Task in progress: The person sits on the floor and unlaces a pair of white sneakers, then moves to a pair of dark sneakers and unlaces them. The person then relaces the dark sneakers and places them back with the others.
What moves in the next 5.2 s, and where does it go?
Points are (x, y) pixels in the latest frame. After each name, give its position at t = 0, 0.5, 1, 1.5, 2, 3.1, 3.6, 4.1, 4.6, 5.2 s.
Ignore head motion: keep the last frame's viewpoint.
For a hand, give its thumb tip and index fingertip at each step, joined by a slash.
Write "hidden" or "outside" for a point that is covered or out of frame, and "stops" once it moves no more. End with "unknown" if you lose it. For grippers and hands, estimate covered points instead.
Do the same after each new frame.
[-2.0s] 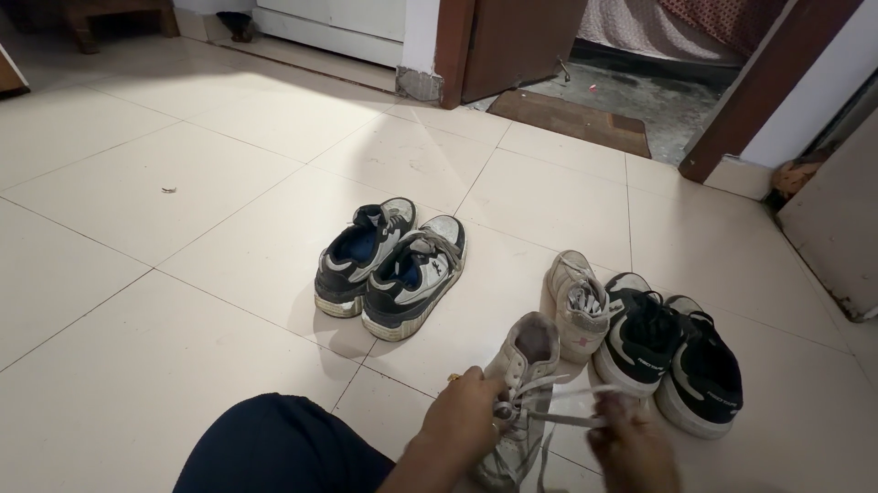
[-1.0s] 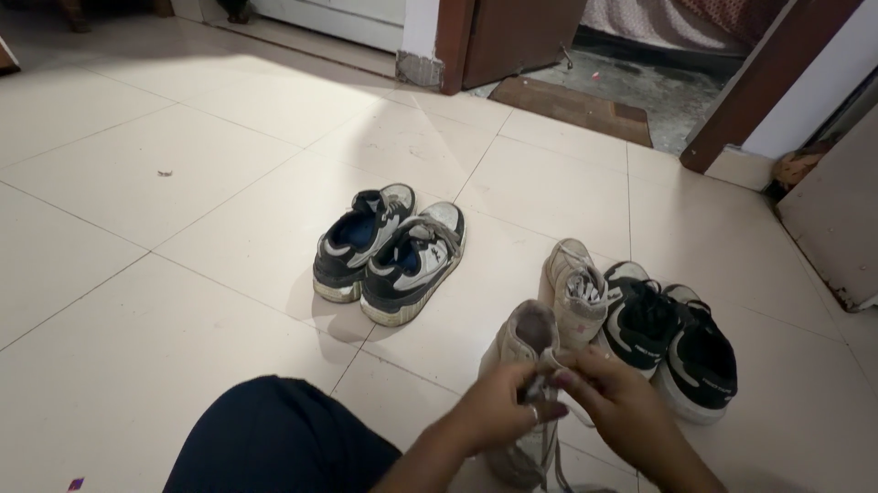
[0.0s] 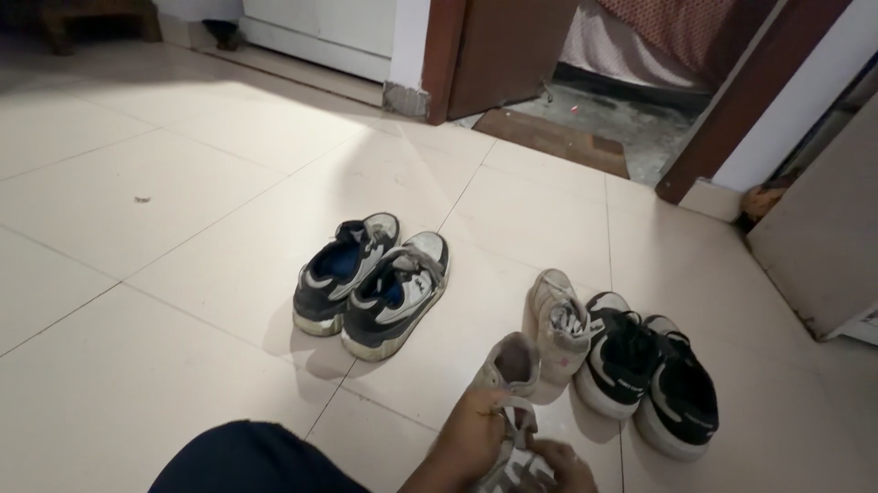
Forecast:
white sneaker: (505, 404) (499, 415) (512, 412) (485, 436) (496, 396) (484, 414) (497, 412) (494, 419) (504, 424) (524, 435)
left hand: (499, 420)/(527, 419) (491, 374)/(500, 395) (496, 437)/(491, 407) (449, 395)/(428, 365) (459, 432)/(459, 422) (477, 319)/(464, 263) (470, 476)/(486, 420) (479, 486)/(494, 428) outside/(502, 436) (503, 475)/(516, 432)
right hand: (508, 461)/(533, 417) (494, 453)/(507, 427) (522, 411)/(521, 414) (520, 419)/(515, 411) (497, 437)/(505, 417) (477, 464)/(494, 425) (488, 457)/(490, 428) (502, 461)/(497, 461) (508, 453)/(501, 479) (514, 455)/(520, 472)

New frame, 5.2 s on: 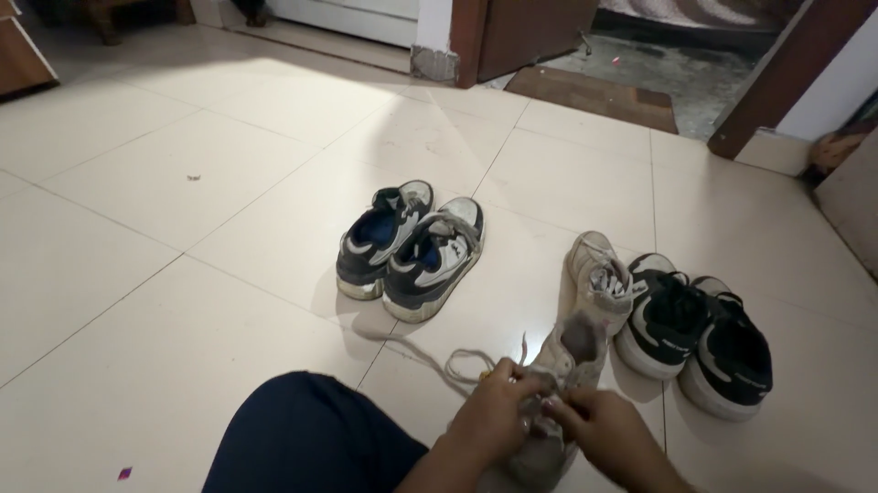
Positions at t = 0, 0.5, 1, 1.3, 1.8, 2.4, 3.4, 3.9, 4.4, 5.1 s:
white sneaker: (560, 386) (562, 373) (573, 397) (575, 393) (585, 383) (557, 392) (565, 399) (561, 395) (555, 407) (552, 387)
left hand: (539, 422)/(552, 383) (546, 434)/(551, 393) (561, 449)/(562, 393) (643, 464)/(638, 424) (577, 421)/(580, 414) (530, 354)/(543, 348) (561, 346)/(585, 336) (562, 428)/(568, 378) (557, 457)/(558, 412) (560, 424)/(567, 422)
right hand: (550, 405)/(557, 421) (579, 392)/(575, 415) (670, 358)/(660, 371) (665, 299)/(614, 324) outside (579, 416)/(612, 405) (559, 433)/(580, 392) (571, 433)/(563, 422) (638, 403)/(628, 398) (554, 394)/(568, 369)

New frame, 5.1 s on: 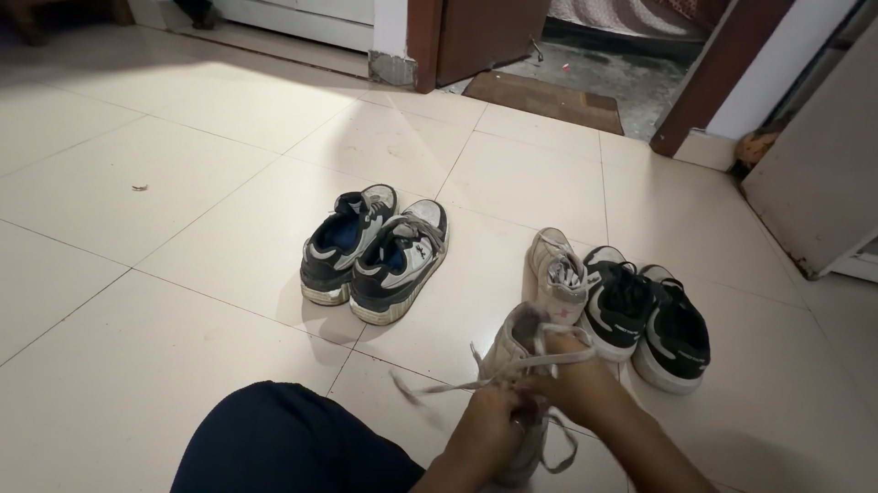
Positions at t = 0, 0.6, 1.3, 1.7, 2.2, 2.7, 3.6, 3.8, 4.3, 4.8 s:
left hand: (527, 412)/(534, 409) (529, 406)/(530, 406) (549, 409)/(548, 412) (639, 440)/(643, 443) (487, 376)/(494, 342) (535, 424)/(532, 419) (527, 395)/(534, 374) (512, 380)/(482, 369) (500, 412)/(499, 408) (506, 376)/(522, 373)
right hand: (520, 383)/(533, 359) (623, 389)/(623, 362) (531, 432)/(537, 415) (598, 407)/(559, 406) (553, 425)/(539, 409) (548, 425)/(558, 396) (565, 411)/(569, 386) (545, 419)/(554, 380) (606, 351)/(583, 334) (517, 400)/(511, 358)

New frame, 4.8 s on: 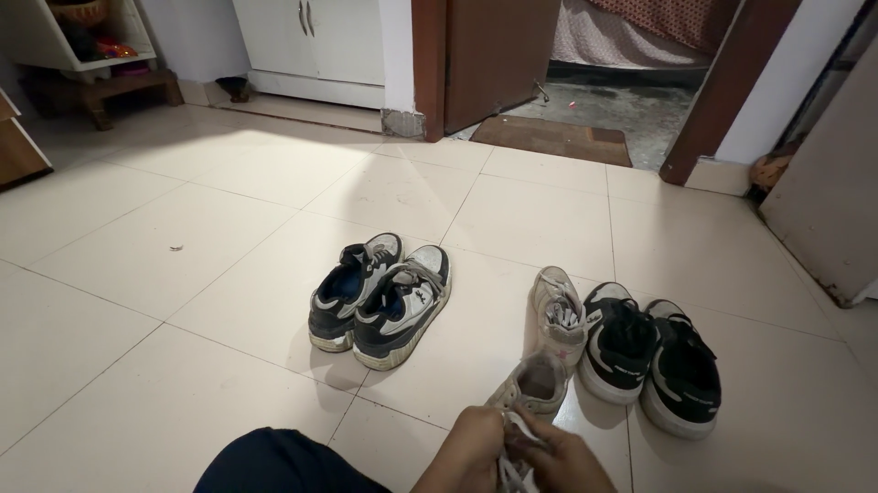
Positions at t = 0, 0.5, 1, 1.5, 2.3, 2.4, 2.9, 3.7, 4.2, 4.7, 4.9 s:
white sneaker: (521, 411) (520, 412) (506, 428) (522, 405) (521, 389) (518, 398) (502, 427) (494, 437) (489, 429) (532, 410) (530, 405)
left hand: (506, 422)/(523, 418) (488, 387)/(498, 377) (573, 434)/(558, 456) (497, 378)/(504, 375) (521, 390)/(500, 388) (525, 396)/(508, 392) (540, 384)/(550, 383) (541, 397)/(542, 383) (551, 408)/(545, 393) (524, 415)/(521, 401) (514, 427)/(516, 405)
right hand: (520, 447)/(514, 403) (524, 414)/(504, 413) (607, 415)/(590, 407) (529, 455)/(515, 451) unknown

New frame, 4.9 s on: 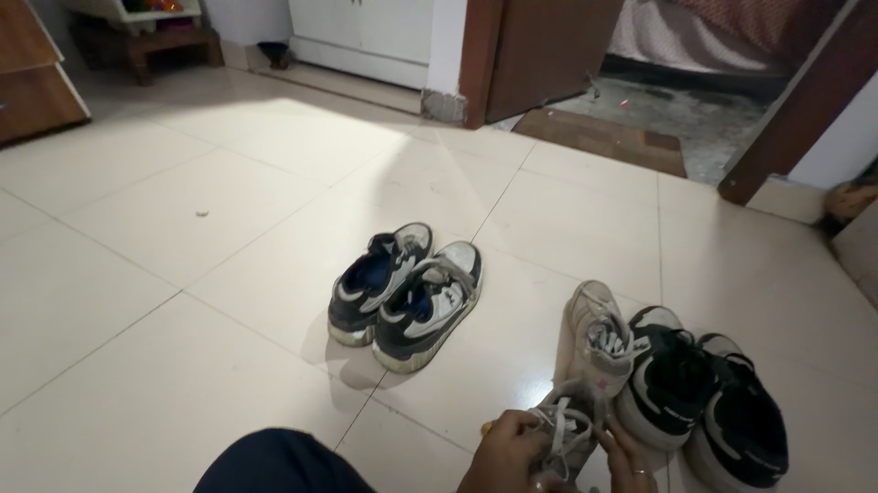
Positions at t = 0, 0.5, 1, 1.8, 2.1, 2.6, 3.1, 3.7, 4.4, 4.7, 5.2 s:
white sneaker: (560, 438) (560, 421) (537, 430) (525, 405) (523, 362) (533, 324) (541, 312) (539, 297) stops
navy and white sneaker with grey laces: (375, 282) (375, 282) (375, 282) (375, 282) (375, 282) (375, 282) (375, 282) (375, 282) (370, 262) (367, 304) (445, 401)
navy and white sneaker with grey laces: (427, 307) (427, 307) (427, 307) (427, 307) (427, 307) (427, 307) (427, 307) (427, 307) (424, 280) (426, 292) (514, 373)
left hand: (542, 465)/(546, 439) (551, 429)/(555, 421) (565, 430)/(566, 397) (492, 419)/(487, 375) (519, 424)/(495, 363) (516, 393)/(518, 351) (478, 350)/(472, 302) (433, 334)/(438, 295) (388, 312)/(376, 288) (414, 330)/(411, 330) (558, 424)/(551, 418)
right hand: (579, 466)/(595, 426) (584, 416)/(576, 400) (590, 440)/(585, 429) (583, 465)/(577, 450) (522, 425)/(535, 397) (518, 352)/(542, 336) (515, 341)/(550, 316) (552, 422)/(578, 357) (389, 350)/(397, 288) (421, 360)/(425, 336) (589, 436)/(584, 421)

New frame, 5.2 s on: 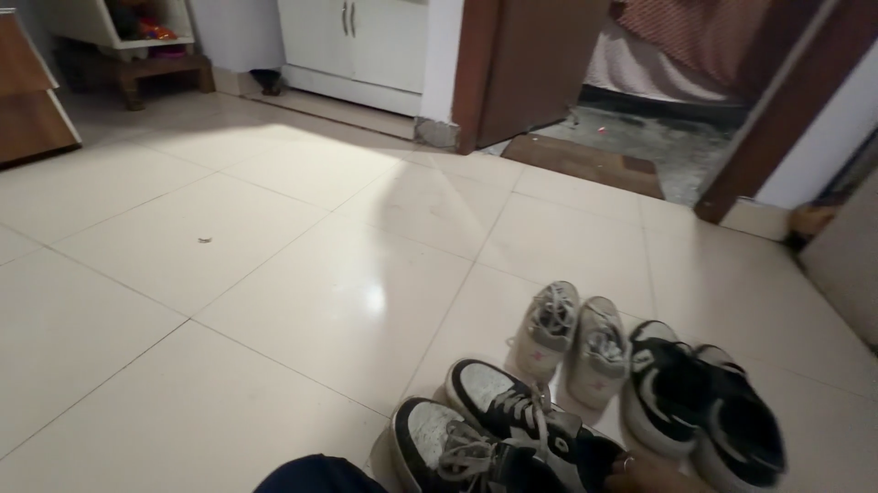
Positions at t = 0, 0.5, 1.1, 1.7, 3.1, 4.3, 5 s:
navy and white sneaker with grey laces: (473, 455) (502, 461) (535, 469) (546, 485) (592, 430) outside outside
navy and white sneaker with grey laces: (535, 422) (579, 439) (575, 416) (613, 449) stops
black sneaker with black laces: (663, 388) (663, 388) (663, 388) (681, 392) (667, 380) stops
black sneaker with black laces: (738, 422) (738, 422) (738, 422) (729, 424) (725, 407) stops
right hand: (615, 487)/(609, 471) outside/(623, 492) (677, 491)/(666, 457) (696, 462)/(748, 410) (657, 435)/(651, 385) outside outside

